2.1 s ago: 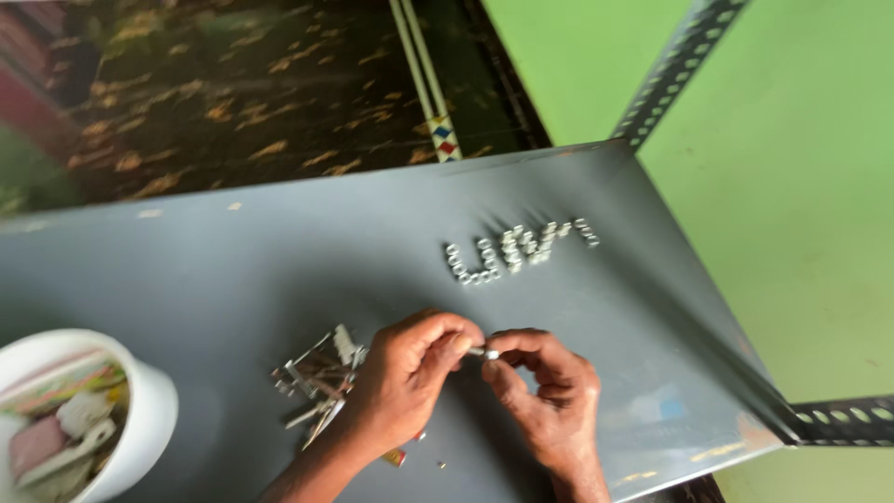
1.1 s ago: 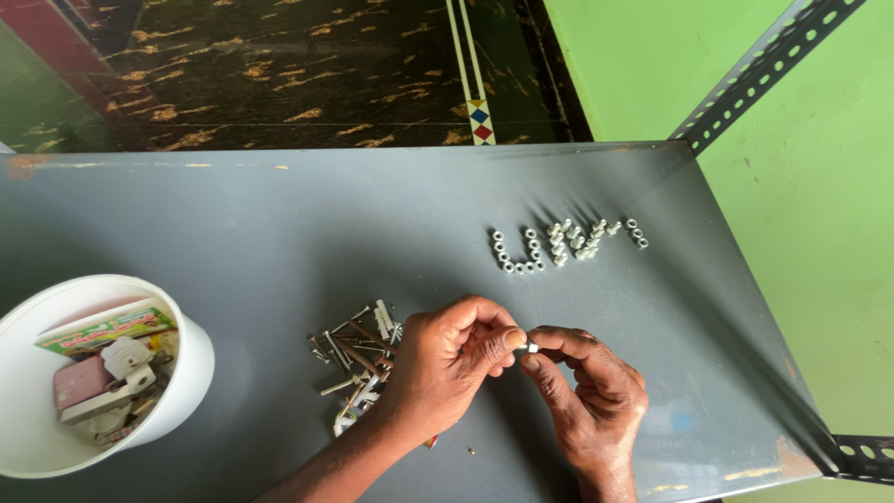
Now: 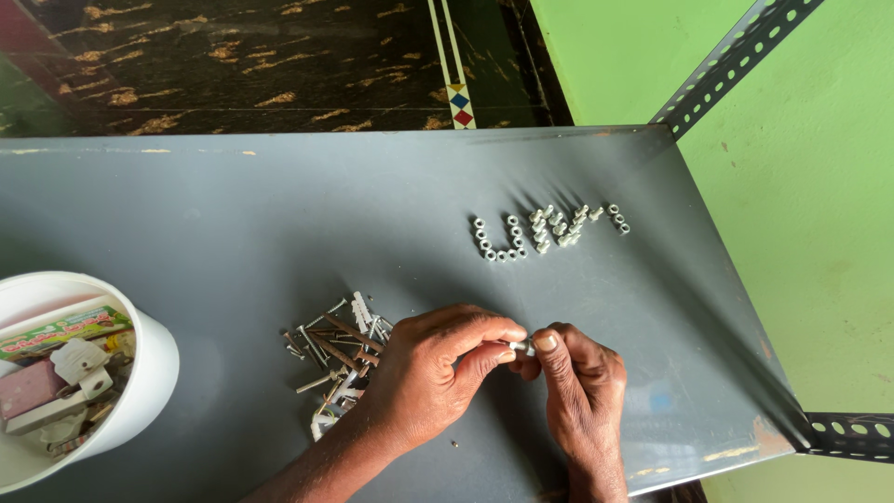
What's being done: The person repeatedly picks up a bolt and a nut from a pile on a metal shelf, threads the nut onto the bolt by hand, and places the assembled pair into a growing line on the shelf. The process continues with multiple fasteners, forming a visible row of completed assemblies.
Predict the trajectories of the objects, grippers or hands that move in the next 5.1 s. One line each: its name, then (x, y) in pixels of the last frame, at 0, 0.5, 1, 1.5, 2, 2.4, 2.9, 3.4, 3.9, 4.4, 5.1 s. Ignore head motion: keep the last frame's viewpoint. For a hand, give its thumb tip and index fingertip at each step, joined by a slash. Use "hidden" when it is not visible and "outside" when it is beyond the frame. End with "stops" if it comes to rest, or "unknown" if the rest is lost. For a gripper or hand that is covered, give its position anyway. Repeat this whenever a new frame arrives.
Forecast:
short silver bolt: (517, 345) (513, 332) stops
silver hex nut: (531, 349) (527, 335) stops
left hand: (511, 347)/(515, 330) (505, 334)/(507, 316) stops
right hand: (543, 335)/(525, 352) (520, 347)/(530, 324) (523, 354)/(538, 316) (524, 346)/(525, 341) (519, 349)/(531, 325) (524, 345)/(528, 335) (554, 340)/(545, 320) (526, 340)/(525, 338) (520, 347)/(530, 321) (530, 342)/(531, 345) (522, 345)/(530, 325)

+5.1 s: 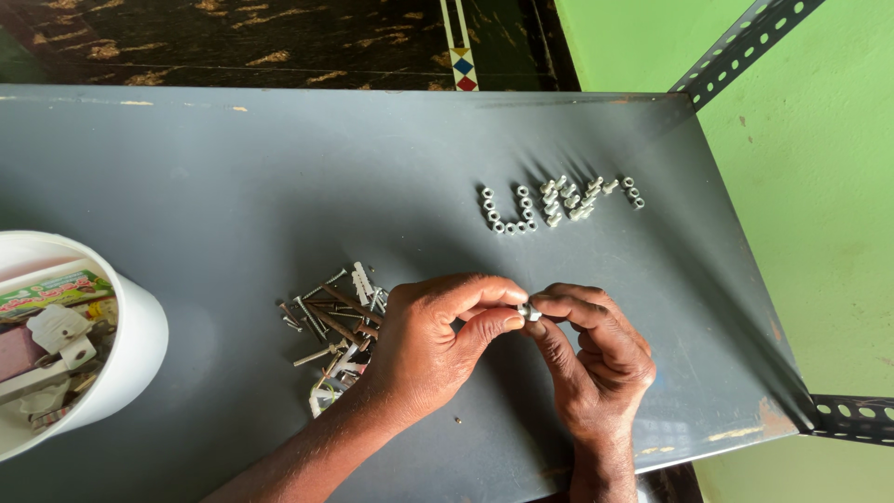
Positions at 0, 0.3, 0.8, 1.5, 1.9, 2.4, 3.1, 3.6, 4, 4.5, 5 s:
left hand: (521, 312)/(517, 293) (521, 317)/(517, 301) (521, 312)/(518, 293) (520, 313)/(515, 294) (519, 313)/(514, 294) (518, 311)/(512, 292) (522, 314)/(520, 299) (522, 320)/(520, 302) (533, 327)/(522, 290) (525, 312)/(517, 304) (512, 314)/(523, 287)
right hand: (530, 323)/(539, 303) (561, 308)/(537, 318) (532, 325)/(541, 305) (571, 312)/(553, 300) (524, 326)/(537, 308) (533, 329)/(549, 302) (531, 325)/(544, 306) (535, 321)/(543, 301) (548, 317)/(557, 297) (538, 323)/(546, 304) (541, 321)/(547, 302)

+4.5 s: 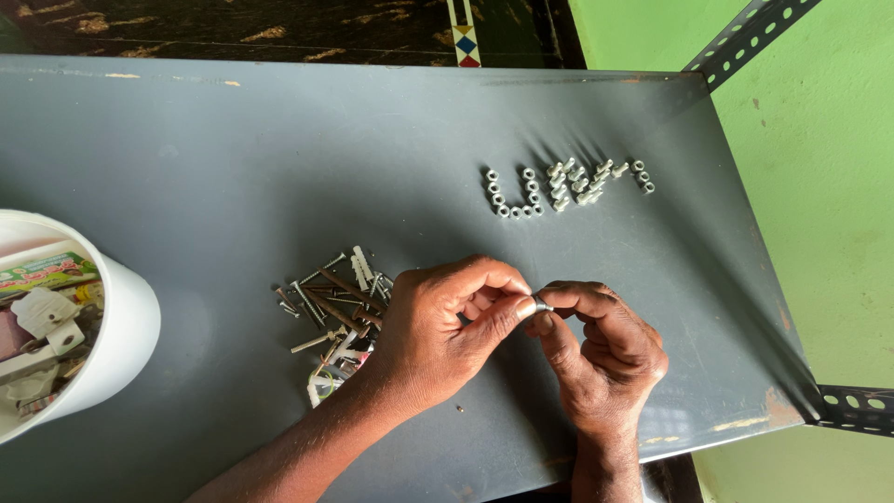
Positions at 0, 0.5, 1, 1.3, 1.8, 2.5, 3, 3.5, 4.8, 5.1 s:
short silver bolt: (538, 302) (532, 299) (535, 304) (535, 307) (531, 302) (534, 307) (535, 317) (527, 298) (476, 288) (476, 286)
silver hex nut: (542, 303) (541, 301) (540, 306) (539, 307) (537, 303) (538, 307) (537, 317) (532, 299) (477, 288) (477, 286)
left hand: (529, 303)/(521, 294) (516, 305)/(528, 277) (528, 303)/(523, 293) (524, 310)/(527, 296) (523, 295)/(521, 291) (531, 312)/(523, 293) (522, 320)/(530, 295) (494, 289)/(497, 269) (451, 281)/(448, 293) (451, 281)/(448, 294)
right hand: (541, 314)/(550, 295) (544, 312)/(551, 293) (541, 315)/(548, 295) (542, 314)/(549, 295) (541, 313)/(548, 294) (543, 314)/(549, 299) (547, 321)/(543, 301) (532, 304)/(535, 284) (490, 293)/(487, 269) (489, 292)/(488, 267)

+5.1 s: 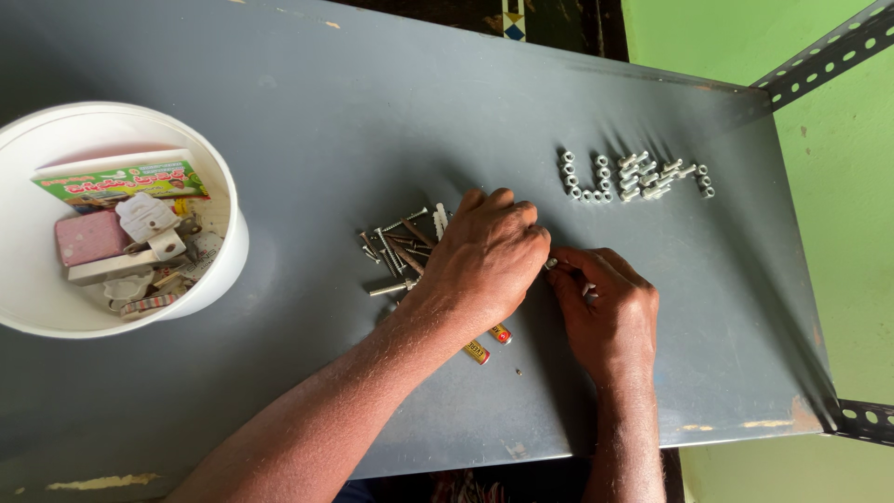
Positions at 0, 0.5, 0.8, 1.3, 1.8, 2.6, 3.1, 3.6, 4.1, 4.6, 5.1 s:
short silver bolt: (686, 170) (686, 170) (686, 170) (686, 170) (680, 175) (606, 269) (550, 340) (560, 307) (575, 262) (575, 253) (586, 255)
silver hex nut: (701, 169) (701, 169) (701, 169) (701, 169) (701, 169) (701, 169) (701, 169) (558, 336) (594, 273) (572, 273) (571, 279)
left hand: (519, 253)/(516, 266) (494, 247)/(502, 248) (516, 244)/(506, 240) (516, 248)/(499, 241) (520, 247)/(503, 238) (526, 231)/(518, 230) (556, 259)/(549, 263) (545, 345)/(539, 320) (582, 277)/(579, 260) (574, 263)/(585, 250) (587, 257)/(577, 243)
right hand: (554, 271)/(558, 247) (581, 279)/(584, 251) (640, 271)/(636, 258) (681, 194)/(695, 164) (683, 177)/(681, 165) (588, 344)/(578, 326) (572, 351)/(571, 308) (561, 349)/(570, 330) (615, 288)/(618, 269) (596, 282)/(602, 255) (617, 286)/(607, 259)

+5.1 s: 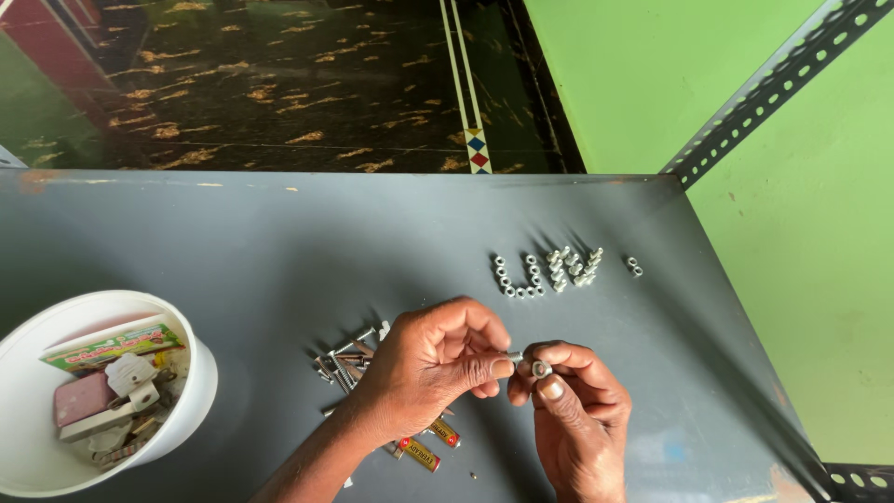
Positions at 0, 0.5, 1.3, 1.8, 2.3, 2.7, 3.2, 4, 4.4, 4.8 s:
silver hex nut: (539, 369) (531, 366) (529, 362) (533, 362) (537, 374) (534, 361) (533, 357) stops
left hand: (508, 362)/(504, 348) (509, 361)/(511, 350) (508, 365)/(508, 352) (509, 369)/(507, 348) (518, 383)/(516, 363) (511, 363)/(510, 345) (512, 360)/(505, 351) (513, 370)/(507, 329) (505, 340)/(505, 351) (507, 354)/(509, 341)
right hand: (550, 381)/(541, 355) (527, 380)/(531, 353) (522, 377)/(529, 354) (525, 376)/(530, 354) (548, 362)/(528, 381) (569, 361)/(547, 355) (522, 372)/(529, 344) stops

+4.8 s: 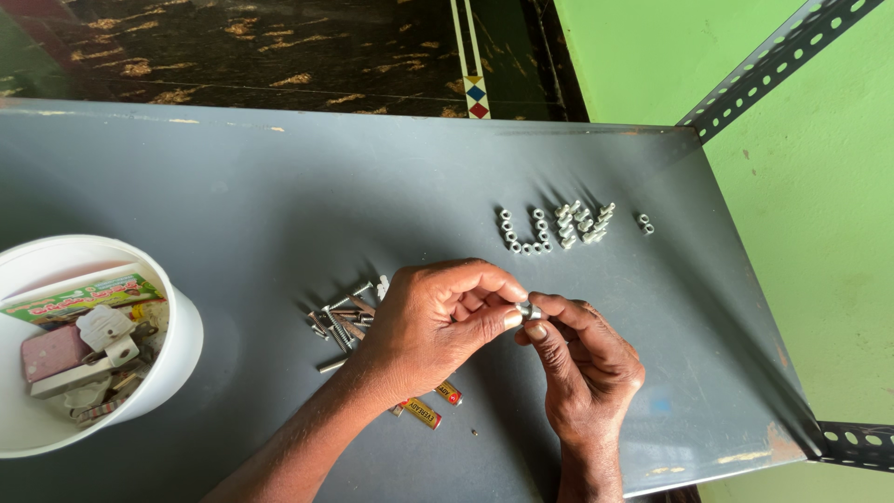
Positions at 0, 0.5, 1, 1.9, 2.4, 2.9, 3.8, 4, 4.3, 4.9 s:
short silver bolt: (524, 309) (520, 309) (527, 307) hidden hidden hidden (496, 301) (507, 306) (511, 311) (514, 310)
silver hex nut: (535, 312) (534, 311) (535, 310) hidden hidden hidden (504, 304) (514, 311) (517, 314) (521, 313)
right hand: (530, 325)/(536, 300) (532, 326)/(537, 299) (529, 323)/(534, 300) (579, 312)/(533, 327) outside outside (511, 326)/(524, 292) (510, 331)/(525, 298) (512, 325)/(520, 304) (518, 323)/(528, 302)

